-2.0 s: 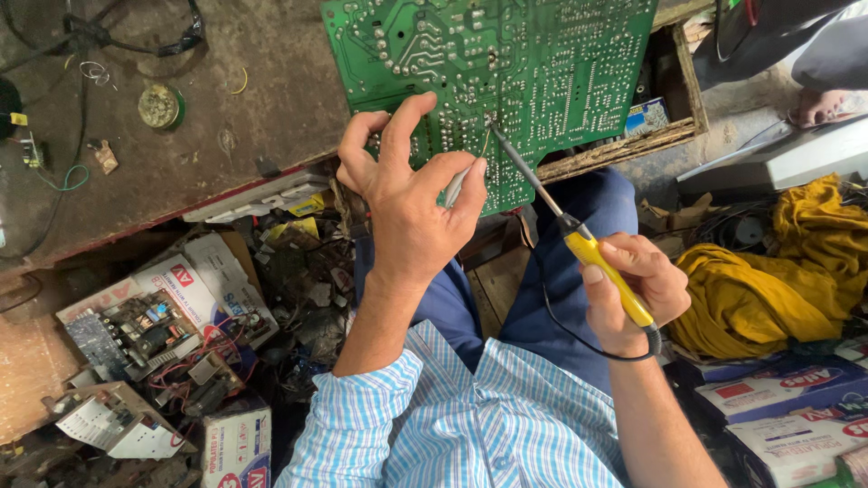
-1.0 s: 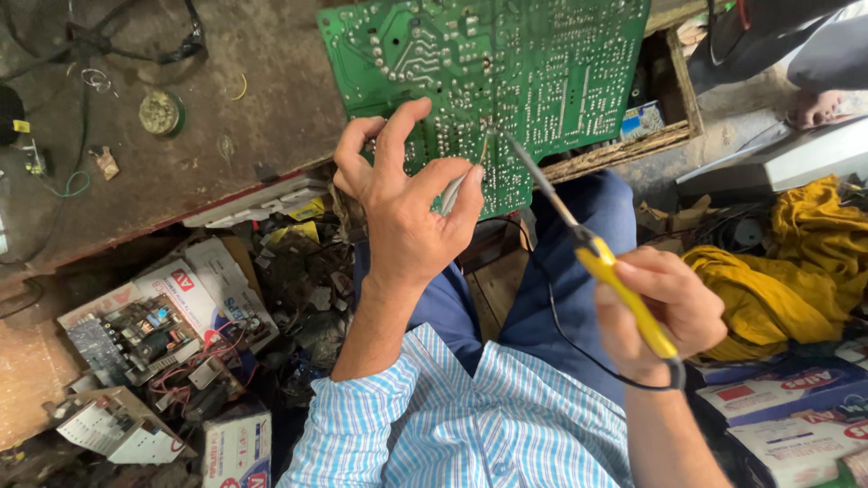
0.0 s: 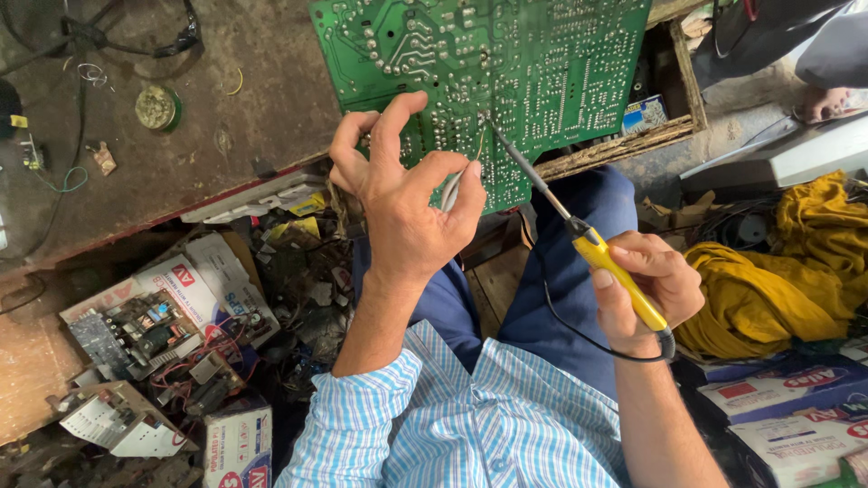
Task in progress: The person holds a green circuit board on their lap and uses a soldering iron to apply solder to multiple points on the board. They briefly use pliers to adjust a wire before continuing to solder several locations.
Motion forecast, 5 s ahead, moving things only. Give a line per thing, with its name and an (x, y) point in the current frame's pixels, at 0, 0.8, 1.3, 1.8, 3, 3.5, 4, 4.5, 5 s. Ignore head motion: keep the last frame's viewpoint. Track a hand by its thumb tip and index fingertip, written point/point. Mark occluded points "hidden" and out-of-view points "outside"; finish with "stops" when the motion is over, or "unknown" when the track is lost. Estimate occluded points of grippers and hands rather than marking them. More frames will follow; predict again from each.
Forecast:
yellow-handled soldering iron: (587, 244) (585, 240) (584, 240) (583, 240) (578, 232) (579, 232) (583, 236) (636, 262) (641, 267)
white spool of desoldering wick: (450, 191) (452, 188) (451, 186) (452, 187) (450, 187) (449, 188) (447, 189) (371, 201) (299, 213)
left hand: (476, 170)/(466, 173) (480, 169)/(469, 169) (478, 166)/(467, 167) (477, 165)/(467, 167) (478, 165)/(468, 168) (477, 166)/(467, 169) (476, 168)/(466, 170) (217, 301)/(230, 287) (317, 203)/(310, 196)
right hand: (604, 265)/(622, 255) (603, 260)/(619, 250) (603, 262)/(619, 250) (601, 260)/(615, 248) (603, 254)/(611, 243) (606, 254)/(612, 243) (609, 261)/(618, 249) (667, 288)/(670, 273) (672, 293)/(678, 278)

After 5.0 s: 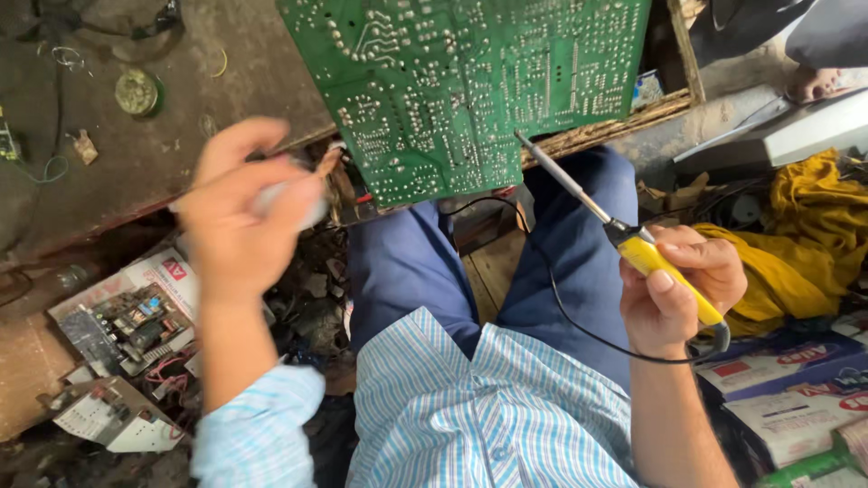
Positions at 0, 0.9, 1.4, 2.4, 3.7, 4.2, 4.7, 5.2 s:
yellow-handled soldering iron: (633, 248) (603, 235) (576, 223) (567, 220) (553, 224) (542, 226) (544, 226) (551, 220)
white spool of desoldering wick: (287, 201) (423, 164) (431, 161) stops
green circuit board: (468, 75) (468, 57) stops
left hand: (306, 191)/(298, 183) (455, 147)/(440, 144) (464, 144)/(449, 145) (458, 140)/(446, 141) (460, 138)/(445, 138) (467, 134)/(453, 137) stops
right hand: (665, 274)/(670, 259) (621, 257)/(637, 246) (592, 243)/(606, 233) (585, 239)/(599, 229) (568, 242)/(581, 234) (553, 243)/(563, 238) (551, 244)/(563, 237) (564, 242)/(578, 235)

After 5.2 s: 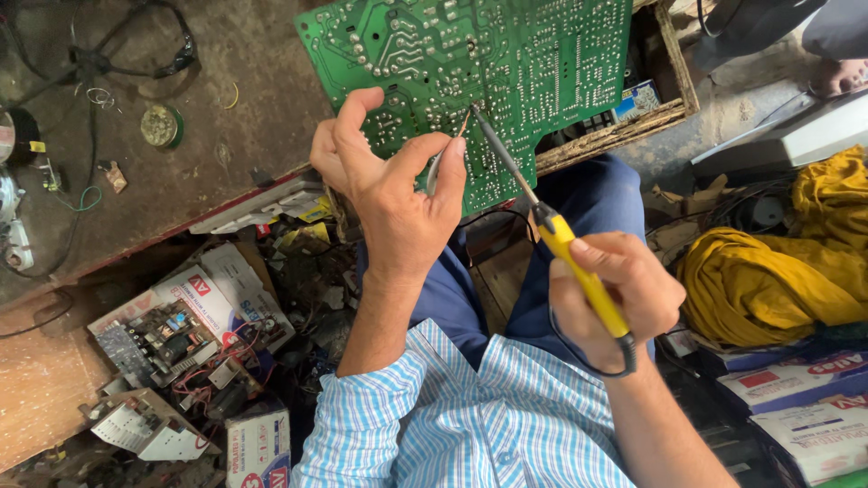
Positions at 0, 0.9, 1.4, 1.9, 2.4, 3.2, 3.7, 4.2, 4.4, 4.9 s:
yellow-handled soldering iron: (555, 230) (545, 236) (564, 222) (620, 226) (660, 244) (677, 253) (654, 251) (601, 236) (597, 230) (589, 223)
white spool of desoldering wick: (434, 174) (456, 169) (453, 167) (455, 169) (435, 181) (406, 198) (436, 184) (443, 168) (446, 164) (445, 160)
left hand: (463, 146)/(449, 149) (464, 160)/(440, 157) (468, 160)/(445, 164) (454, 163)/(430, 170) (193, 314)/(196, 316) (415, 184)/(398, 176) (437, 163)/(424, 164) (461, 150)/(446, 156) (463, 148)/(448, 155) (461, 143)/(449, 152)
right hand: (569, 252)/(581, 245) (551, 254)/(562, 252) (580, 245)/(596, 235) (639, 251)/(654, 244) (688, 270)/(713, 256) (700, 278)/(724, 266) (674, 278)/(696, 266) (614, 254)/(632, 248) (611, 250)/(628, 240) (605, 243)/(620, 234)

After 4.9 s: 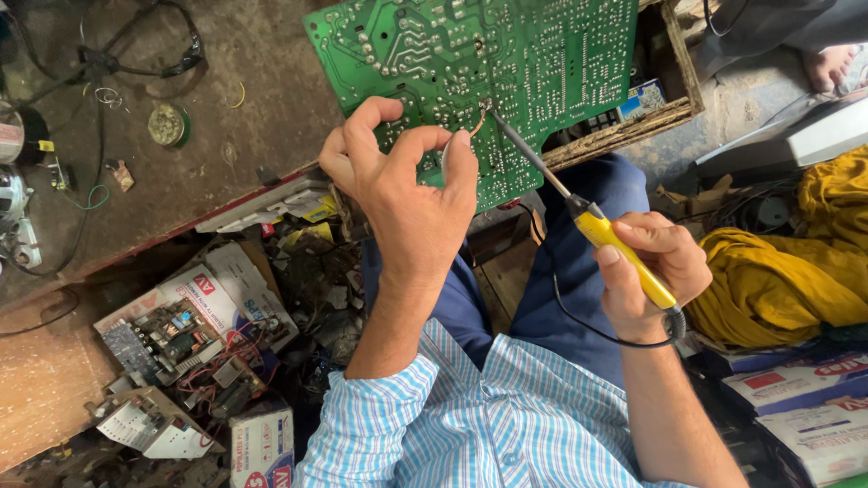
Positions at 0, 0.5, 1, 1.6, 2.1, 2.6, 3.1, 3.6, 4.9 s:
yellow-handled soldering iron: (593, 224) (600, 216) (613, 226) (609, 230) (599, 225) (590, 221) (590, 226) (587, 224) (566, 232)
right hand: (609, 244)/(624, 235) (622, 232)/(629, 226) (636, 247)/(645, 235) (629, 252)/(642, 239) (616, 246)/(631, 234) (606, 240)/(621, 228) (603, 244)/(619, 233) (599, 243)/(615, 230) (585, 254)/(596, 245)

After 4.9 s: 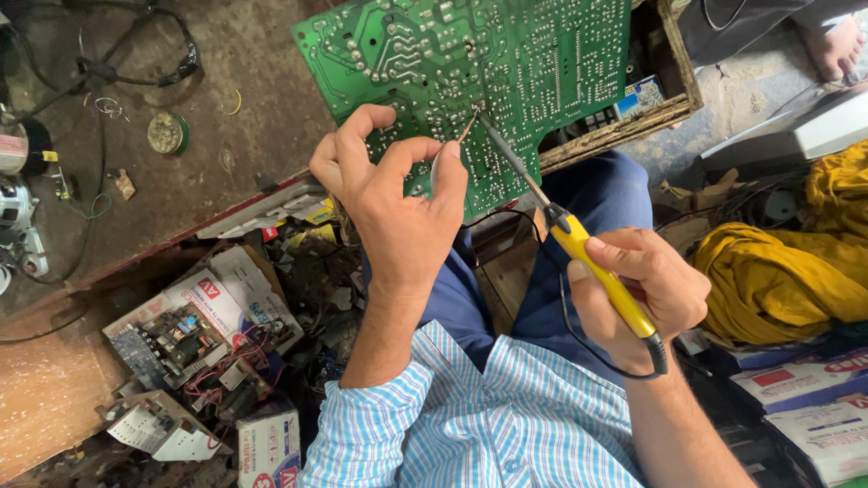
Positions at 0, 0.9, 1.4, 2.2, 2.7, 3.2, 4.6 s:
yellow-handled soldering iron: (568, 233) (603, 242) (636, 282) (637, 270) (635, 274) (655, 210) (664, 241)
white spool of desoldering wick: (437, 169) (422, 173) (303, 154) (172, 133) (192, 121) (397, 194) (439, 170)
green circuit board: (467, 79) (469, 77) (471, 83) (471, 83) (471, 83) (471, 83) (486, 62)
left hand: (453, 151)/(441, 158) (441, 156)/(426, 159) (151, 335)/(162, 329) (154, 102)/(157, 109) (175, 86)/(185, 110) (417, 174)/(400, 173) (463, 152)/(450, 152)
right hand: (587, 255)/(599, 245) (621, 262)/(636, 250) (666, 304)/(682, 286) (658, 291)/(679, 284) (655, 282)/(676, 279) (676, 236)/(699, 229) (688, 267)/(708, 253)

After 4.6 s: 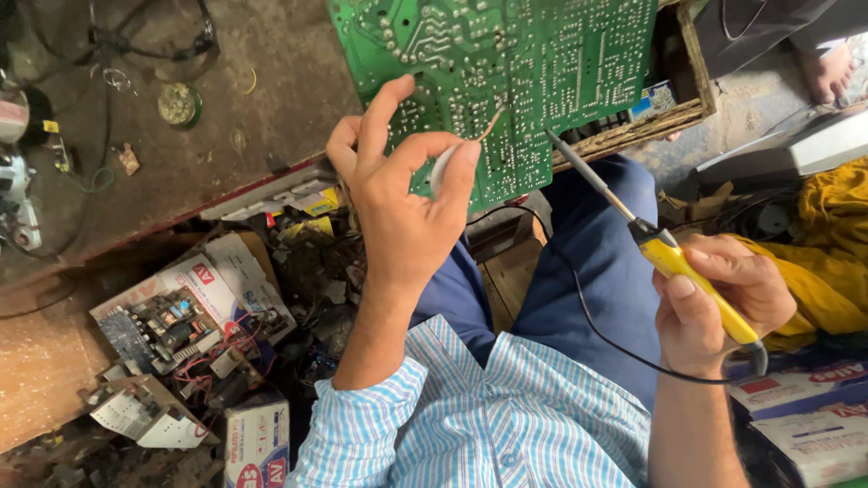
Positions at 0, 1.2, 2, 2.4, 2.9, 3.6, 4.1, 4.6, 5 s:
yellow-handled soldering iron: (659, 249) (609, 218) (609, 217) (607, 214) (610, 213) (615, 202) (617, 210) (622, 221) (613, 212)
white spool of desoldering wick: (445, 168) (464, 161) stops
left hand: (470, 152)/(457, 151) (487, 142)/(477, 145) (487, 142)/(476, 143) (486, 140)/(476, 143) (487, 141)/(475, 142) (489, 140)/(478, 141) (488, 142)/(476, 143) (490, 151)/(479, 148) (485, 140)/(473, 141)
right hand: (682, 275)/(701, 263) (629, 236)/(642, 227) (628, 235)/(641, 226) (626, 230)/(635, 226) (630, 230)/(639, 225) (636, 219)/(643, 210) (637, 230)/(650, 215) (644, 239)/(653, 225) (633, 229)/(647, 218)

